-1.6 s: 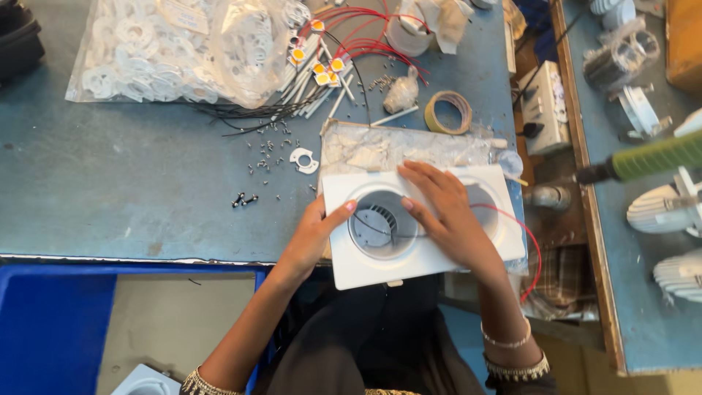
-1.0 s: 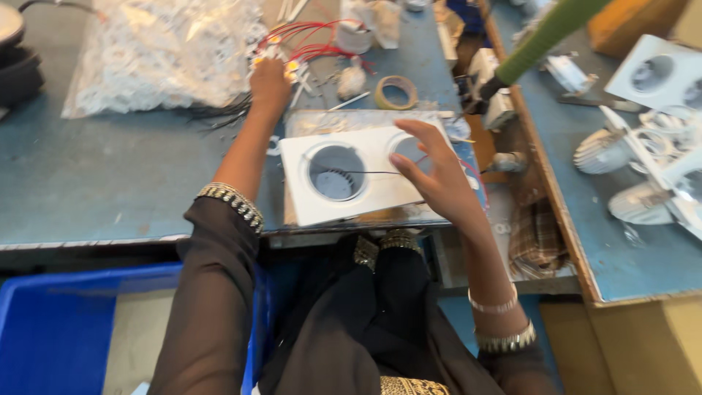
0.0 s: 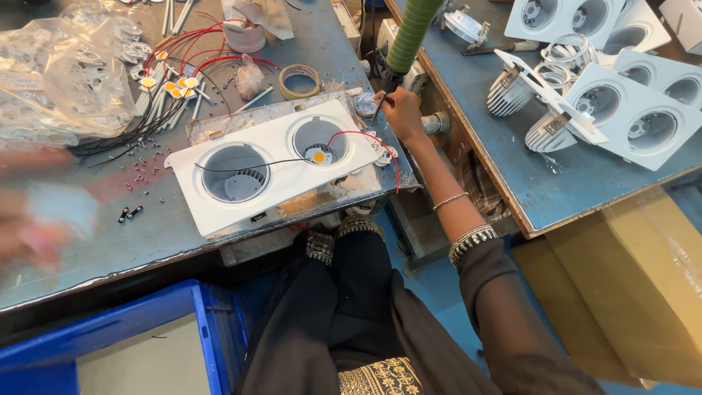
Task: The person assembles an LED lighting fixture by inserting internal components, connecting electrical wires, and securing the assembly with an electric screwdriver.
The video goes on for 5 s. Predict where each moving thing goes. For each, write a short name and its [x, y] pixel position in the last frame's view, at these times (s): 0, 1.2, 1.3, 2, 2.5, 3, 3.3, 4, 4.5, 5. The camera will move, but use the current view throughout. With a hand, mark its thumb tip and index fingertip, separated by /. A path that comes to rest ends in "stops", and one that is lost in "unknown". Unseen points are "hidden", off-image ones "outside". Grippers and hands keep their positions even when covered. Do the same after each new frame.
LED chip with red and black wires: hidden [314, 288] [314, 287] [309, 281] [310, 278] [324, 252] [377, 204] [402, 180] [393, 184] [393, 191]
thin paste applicator stick: hidden [377, 101] [377, 101] hidden hidden [383, 109] [424, 89] [414, 188] [401, 195] [405, 195]
right hand: [381, 101]/[377, 99] [379, 95]/[378, 99] [378, 95]/[376, 97] [379, 102]/[378, 105] [382, 101]/[377, 104] [395, 106]/[391, 109] [441, 95]/[435, 94] [428, 197]/[426, 189] [408, 211]/[407, 196] [417, 211]/[413, 199]

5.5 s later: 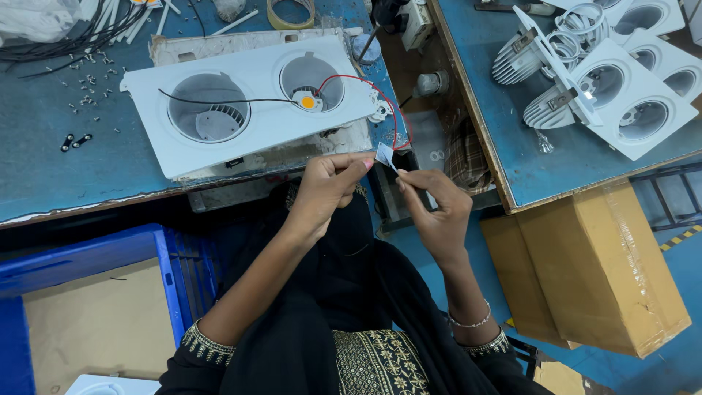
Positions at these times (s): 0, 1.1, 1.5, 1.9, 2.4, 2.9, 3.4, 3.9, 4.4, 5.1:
LED chip with red and black wires: [384, 154] [380, 156] [376, 152] [367, 161] [292, 208] [215, 166] [168, 114] [177, 122] [184, 124] [187, 130]
thin paste applicator stick: [393, 166] [392, 166] [385, 172] [407, 83] [382, 72] [361, 63] stops
left hand: [368, 163]/[379, 158] [361, 162]/[373, 164] [360, 161]/[371, 161] [351, 168]/[364, 170] [275, 215]/[294, 206] [185, 182]/[205, 166] [153, 127]/[140, 128] [172, 127]/[157, 125] [179, 123]/[163, 120] [133, 31]/[131, 32]
right hand: [403, 182]/[402, 171] [400, 189]/[400, 177] [400, 193]/[399, 182] [419, 100]/[417, 96] [372, 64]/[376, 45] [307, 172]/[253, 155] [237, 128]/[201, 122] [232, 137]/[206, 134] [241, 138]/[216, 140] [211, 234]/[195, 234]

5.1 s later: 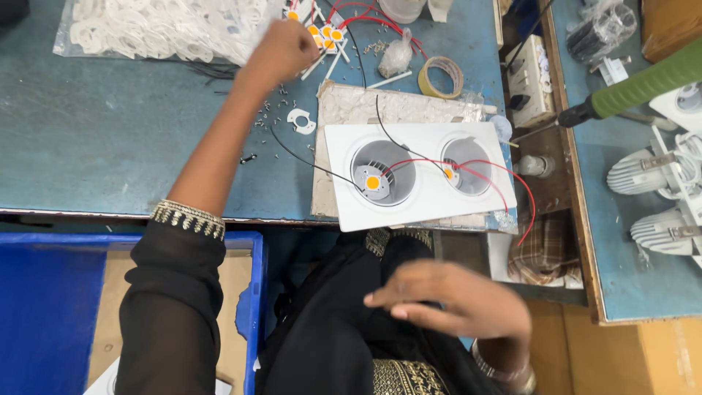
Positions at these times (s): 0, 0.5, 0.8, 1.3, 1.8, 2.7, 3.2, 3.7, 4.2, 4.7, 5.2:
white plastic LED holder ring: [301, 121] [311, 124] [313, 129] [310, 128] [335, 143] [384, 175] [389, 167] stops
left hand: [309, 54]/[305, 53] [303, 130]/[294, 98] [301, 134]/[295, 104] [303, 123]/[298, 93] [265, 50]/[236, 16] [357, 200]/[351, 172] [354, 181]/[352, 172] [352, 179]/[351, 172] [352, 184]/[350, 171] [354, 190]/[351, 171] [356, 189]/[351, 172]
right hand: [396, 303]/[374, 293] [390, 272]/[381, 257] [375, 273]/[365, 256] [377, 274]/[369, 258] [369, 271]/[362, 254] [395, 256]/[390, 253] stops

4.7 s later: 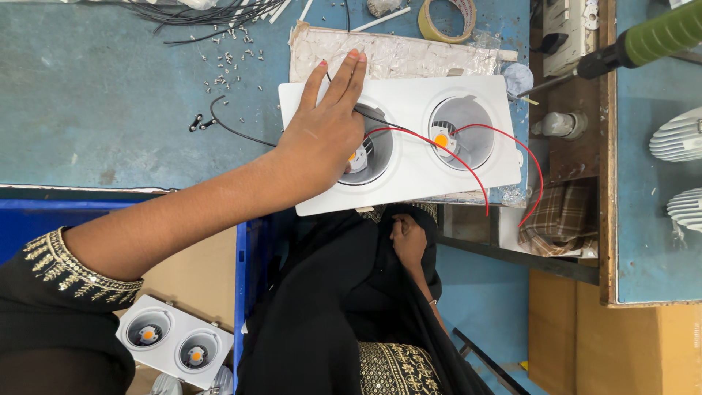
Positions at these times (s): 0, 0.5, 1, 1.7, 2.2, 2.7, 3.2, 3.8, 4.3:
left hand: [341, 158]/[336, 135] [343, 157]/[336, 137] [340, 146]/[335, 136] [338, 156]/[340, 142] [338, 158]/[341, 140] [344, 144]/[346, 140] [340, 146]/[342, 141] [337, 144]/[340, 140] [336, 144]/[355, 138]

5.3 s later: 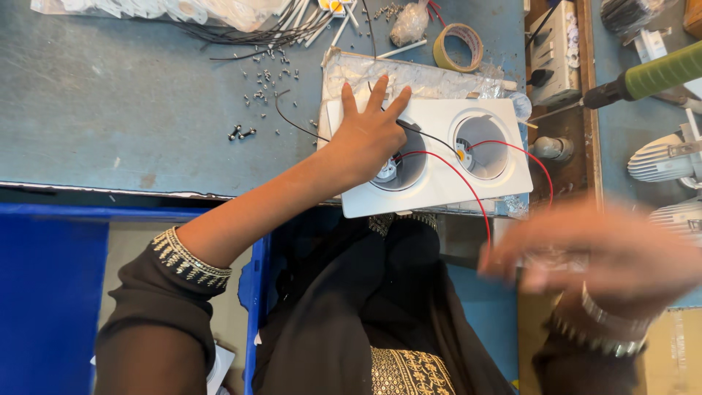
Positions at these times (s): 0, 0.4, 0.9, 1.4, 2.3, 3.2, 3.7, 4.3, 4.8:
left hand: [381, 149]/[386, 149] [387, 149]/[386, 145] [380, 154]/[381, 153] [378, 155]/[381, 153] [375, 151]/[386, 152] [367, 165]/[383, 149] stops
right hand: [521, 266]/[492, 254] outside outside outside outside [522, 134]/[524, 130] [522, 126]/[519, 123] [522, 136]/[524, 130] [524, 130]/[531, 130]

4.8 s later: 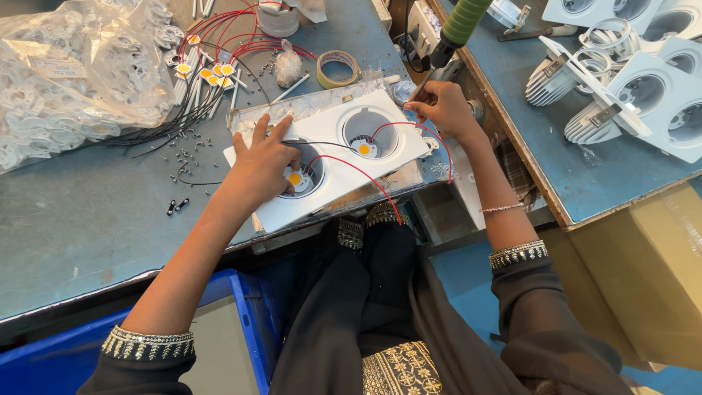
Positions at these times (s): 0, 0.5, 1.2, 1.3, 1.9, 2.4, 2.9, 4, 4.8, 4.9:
white plastic LED holder ring: [297, 181] [300, 181] [299, 181] [300, 181] [300, 182] [303, 181] [304, 182] [310, 186] stops
green electric screwdriver: [461, 24] [461, 24] [461, 24] [461, 24] [461, 24] [461, 24] [503, 18] [358, 58] [341, 58] [341, 56]
right hand: [407, 108]/[414, 105] [405, 104]/[412, 101] [401, 115]/[407, 110] [402, 113]/[408, 109] [417, 104]/[417, 102] [427, 108]/[421, 82] [541, 5]/outside [442, 48]/[355, 54] [401, 45]/[340, 61] [403, 49]/[340, 58]

